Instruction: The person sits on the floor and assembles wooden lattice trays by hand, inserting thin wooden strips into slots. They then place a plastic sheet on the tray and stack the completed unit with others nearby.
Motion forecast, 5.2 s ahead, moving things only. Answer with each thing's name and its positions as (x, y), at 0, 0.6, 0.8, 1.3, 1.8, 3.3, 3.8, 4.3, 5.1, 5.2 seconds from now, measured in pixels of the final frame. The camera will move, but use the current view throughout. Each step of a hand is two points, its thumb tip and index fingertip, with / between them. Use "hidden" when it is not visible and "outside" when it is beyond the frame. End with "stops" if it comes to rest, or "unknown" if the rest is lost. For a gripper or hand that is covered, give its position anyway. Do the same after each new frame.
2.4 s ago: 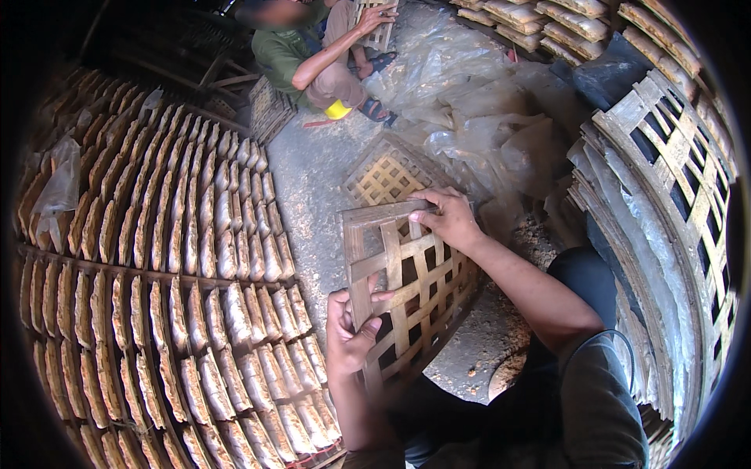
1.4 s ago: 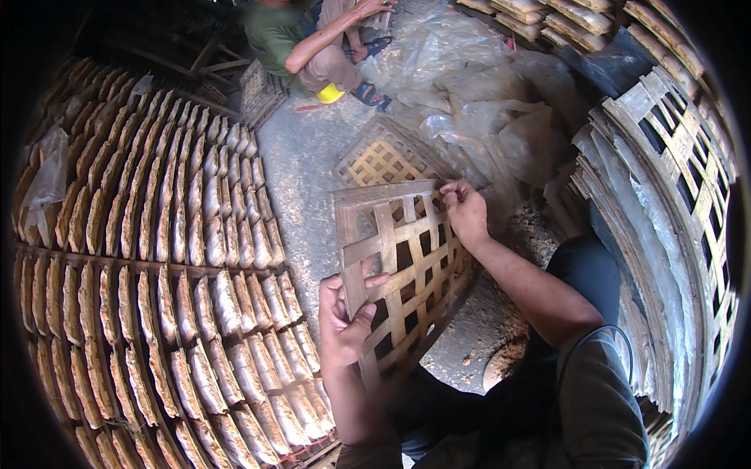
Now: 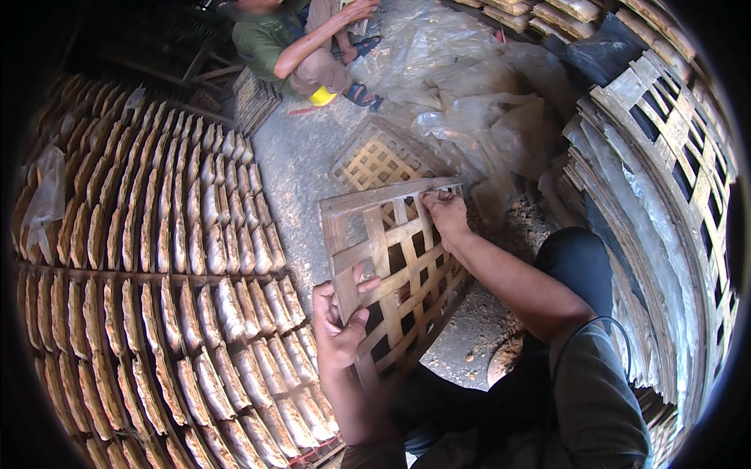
woven bamboo lattice tray: (401, 272) (397, 271) (390, 266) (391, 259) (391, 257) (390, 255) (388, 268) (378, 269) (379, 261) (378, 263)
left hand: (368, 309)/(343, 282) (345, 321)/(316, 289) (339, 316)/(307, 284) (343, 312)/(307, 283) (343, 302)/(309, 273) (341, 283)/(311, 248) (314, 272)/(296, 241) (318, 255)/(302, 231) (322, 241)/(308, 221) (321, 243)/(306, 224)
right hand: (422, 196)/(420, 196) (457, 209)/(462, 208) (449, 205)/(456, 197) (452, 197)/(452, 191) (441, 195)/(435, 191) (453, 188)/(449, 197) (474, 225)/(476, 223) (460, 292)/(460, 285) (436, 291)/(431, 290) (435, 297)/(431, 295)

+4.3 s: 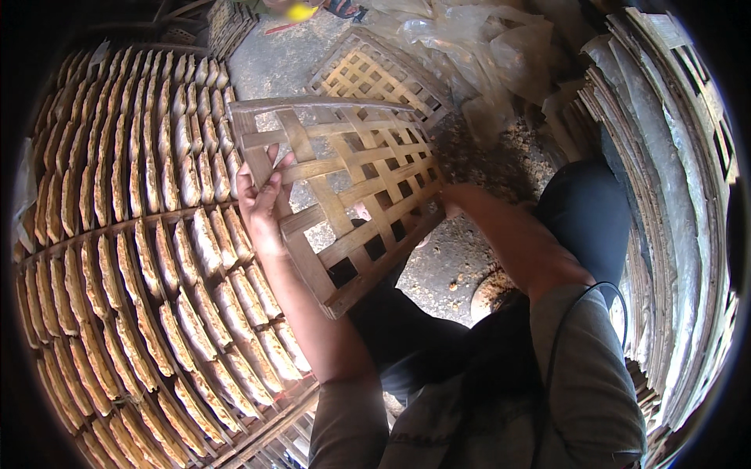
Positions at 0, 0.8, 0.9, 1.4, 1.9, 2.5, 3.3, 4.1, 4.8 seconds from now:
woven bamboo lattice tray: (352, 188) (349, 180) (347, 182) (342, 185) (353, 184) (355, 203) (353, 186) (345, 210) (346, 235)
translucent plastic sheet: hidden hidden hidden hidden hidden hidden hidden (494, 33) outside
left hand: (276, 176)/(259, 150) (279, 159)/(265, 138) (278, 161)/(262, 141) (280, 159)/(265, 138) (282, 168)/(256, 149) (290, 191)/(221, 180) (270, 155)/(219, 146) (313, 147)/(285, 130) (288, 189)/(255, 164)
right hand: (444, 215)/(445, 207) (417, 214)/(411, 212) (415, 220)/(411, 217) (407, 234)/(402, 229) (416, 260)/(414, 231) (415, 261)/(418, 230) (436, 269)/(435, 237) (470, 20)/(475, 20) outside

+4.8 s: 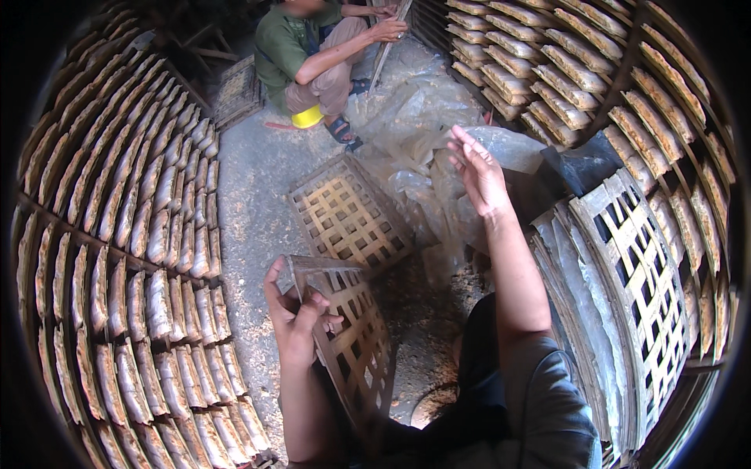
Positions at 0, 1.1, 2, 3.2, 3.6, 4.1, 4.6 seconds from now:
woven bamboo lattice tray: (354, 342) (361, 391) stops
translucent plastic sheet: (499, 158) (483, 197) (401, 271) (385, 305) (368, 312) (363, 293) (364, 310)
left hand: (315, 296)/(279, 263) (262, 351)/(275, 355) (312, 297)/(309, 275) (313, 283)/(255, 244) (317, 270)/(309, 261) (321, 273)/(315, 263) (334, 285)/(338, 278)
right hand: (467, 146)/(455, 131) (391, 207)/(357, 180) (360, 306)/(340, 278) (378, 280)/(376, 269) (378, 274)/(377, 265) (388, 257)/(389, 246) (351, 287)/(346, 270)

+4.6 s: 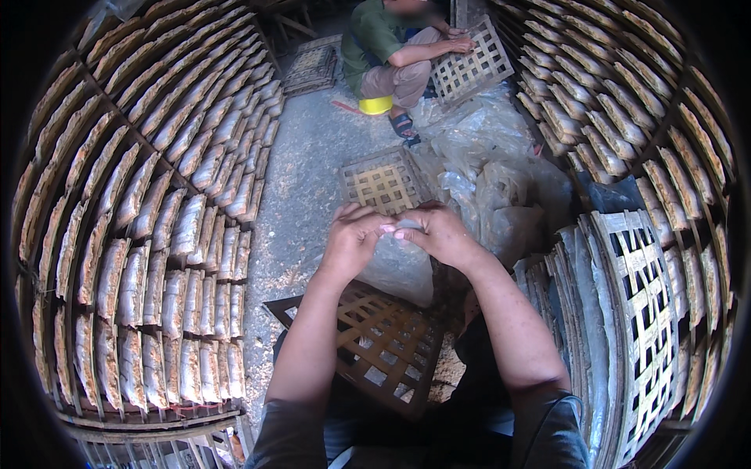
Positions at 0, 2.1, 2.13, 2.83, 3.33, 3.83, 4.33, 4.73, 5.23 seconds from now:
translucent plastic sheet: (401, 260) (462, 232) (461, 232) (455, 242) (431, 242) (435, 250) (412, 267) (410, 277) (398, 242)
left hand: (383, 231)/(389, 224) (399, 266)/(398, 228) (398, 263)/(397, 228) (395, 242)/(395, 228) (389, 228)/(380, 228) (383, 234)/(391, 219) (379, 248)/(386, 222) (374, 249)/(386, 220) (350, 229)/(353, 198)
right hand: (397, 237)/(396, 223) (426, 238)/(409, 229) (424, 235)/(407, 229) (453, 221)/(445, 215) (440, 228)/(438, 226) (381, 265)/(391, 247) (388, 252)/(393, 217) (401, 233)/(414, 214) (396, 244)/(380, 212)

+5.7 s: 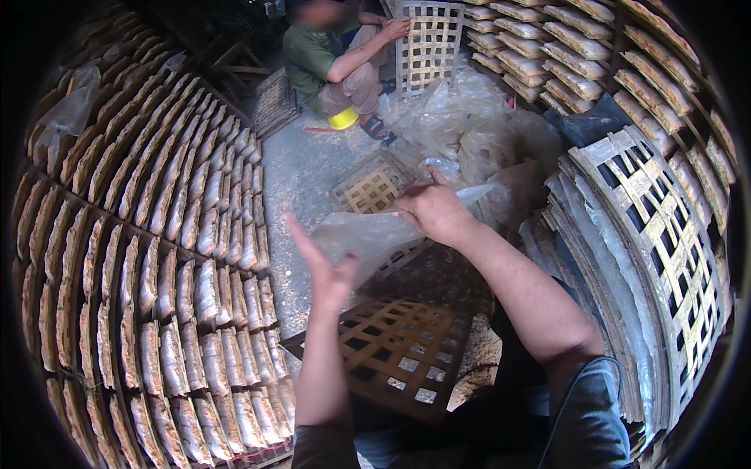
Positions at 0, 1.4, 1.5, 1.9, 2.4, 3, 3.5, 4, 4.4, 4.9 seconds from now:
translucent plastic sheet: (387, 232) (407, 260) (405, 266) (399, 254) (390, 250) (383, 246) (380, 254) (383, 239) (426, 254) (340, 225)
left hand: (352, 243)/(291, 218) (374, 242)/(366, 237) (381, 240)/(375, 235) (348, 233)/(344, 235) (318, 227)/(320, 233) (310, 227)/(314, 230) (290, 228)/(296, 230) (277, 230)/(277, 237) (315, 227)/(353, 231) (322, 250)/(339, 235)
right hand: (406, 218)/(398, 210) (398, 226)/(399, 212) (390, 234)/(389, 217) (413, 245)/(408, 229) (419, 242)/(418, 220) (410, 233)/(404, 217) (435, 223)/(437, 206) (413, 206)/(397, 190) (388, 256)/(371, 224) (356, 311)/(351, 270)

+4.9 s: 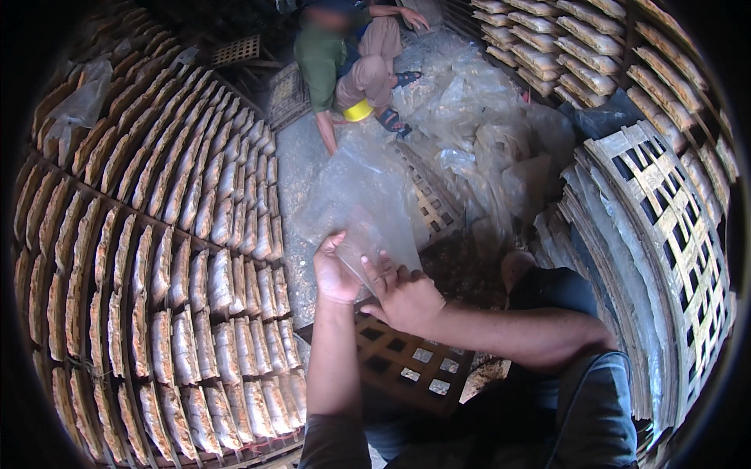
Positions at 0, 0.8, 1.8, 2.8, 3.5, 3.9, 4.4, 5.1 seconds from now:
woven bamboo lattice tray: (402, 352) (402, 352) (402, 352) (402, 352) (402, 352) (402, 352) (401, 319) (423, 220)
translucent plastic sheet: (361, 211) (393, 223) (558, 81) (675, 251) (679, 239) stops
left hand: (342, 236)/(359, 221) (372, 260)/(382, 247) (416, 152)/(420, 129) (624, 241)/(646, 227) (428, 193)/(419, 191) (280, 226)/(290, 234) (267, 209)/(277, 209) (343, 213)/(337, 222)
right hand: (375, 297)/(371, 256) (442, 181)/(427, 143) unknown

